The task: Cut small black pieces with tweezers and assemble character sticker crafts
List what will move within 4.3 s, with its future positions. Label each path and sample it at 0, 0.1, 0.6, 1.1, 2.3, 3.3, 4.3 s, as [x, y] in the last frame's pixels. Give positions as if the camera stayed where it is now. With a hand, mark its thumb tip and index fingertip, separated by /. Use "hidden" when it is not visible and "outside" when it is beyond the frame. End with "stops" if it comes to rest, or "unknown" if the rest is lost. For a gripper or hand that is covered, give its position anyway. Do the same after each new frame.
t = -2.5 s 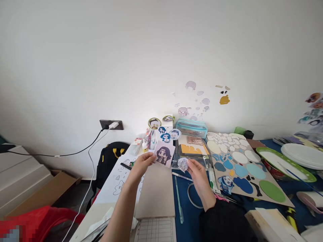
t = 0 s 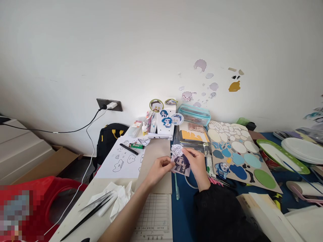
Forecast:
purple square character card: [181, 164] [181, 164] [180, 165] [179, 166] [174, 165] [172, 165] [176, 170]
small white line-art cutout: [177, 151] [177, 151] [174, 153] [174, 154] [169, 154] [166, 155] [173, 156]
left hand: [177, 162]/[176, 167] [177, 162]/[177, 164] [178, 158]/[177, 156] [180, 162]/[177, 157] [171, 154]/[169, 160] [172, 153]/[172, 159] [175, 157]/[173, 163]
right hand: [183, 149]/[181, 151] [182, 150]/[180, 152] [180, 151]/[178, 153] [180, 152]/[178, 153] [189, 147]/[182, 148] [179, 153]/[176, 156] [180, 152]/[178, 156]

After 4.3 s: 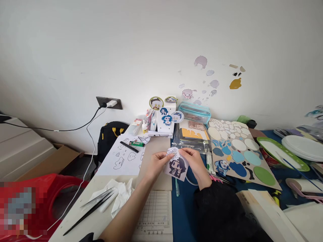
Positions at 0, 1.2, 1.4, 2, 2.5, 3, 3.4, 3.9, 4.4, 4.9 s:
purple square character card: [176, 167] [177, 167] [179, 166] [179, 170] [177, 170] [174, 163] [171, 165] [174, 154] [166, 153] [162, 152]
small white line-art cutout: [173, 153] [174, 152] [174, 153] [177, 155] [175, 156] [170, 151] [166, 152] [171, 143] [156, 147] [154, 147]
left hand: [175, 154]/[173, 161] [175, 156]/[174, 159] [175, 157]/[175, 158] [177, 159]/[174, 161] [178, 158]/[173, 164] [172, 153]/[172, 157] [170, 152]/[171, 155] [157, 146]/[166, 149] [156, 148]/[159, 152] [153, 147]/[156, 153]
right hand: [180, 149]/[178, 153] [177, 152]/[178, 158] [178, 151]/[178, 156] [177, 152]/[177, 153] [178, 150]/[178, 160] [178, 152]/[179, 156] [174, 155]/[174, 156] [178, 146]/[179, 148] [168, 134]/[171, 138] [161, 111]/[159, 110]

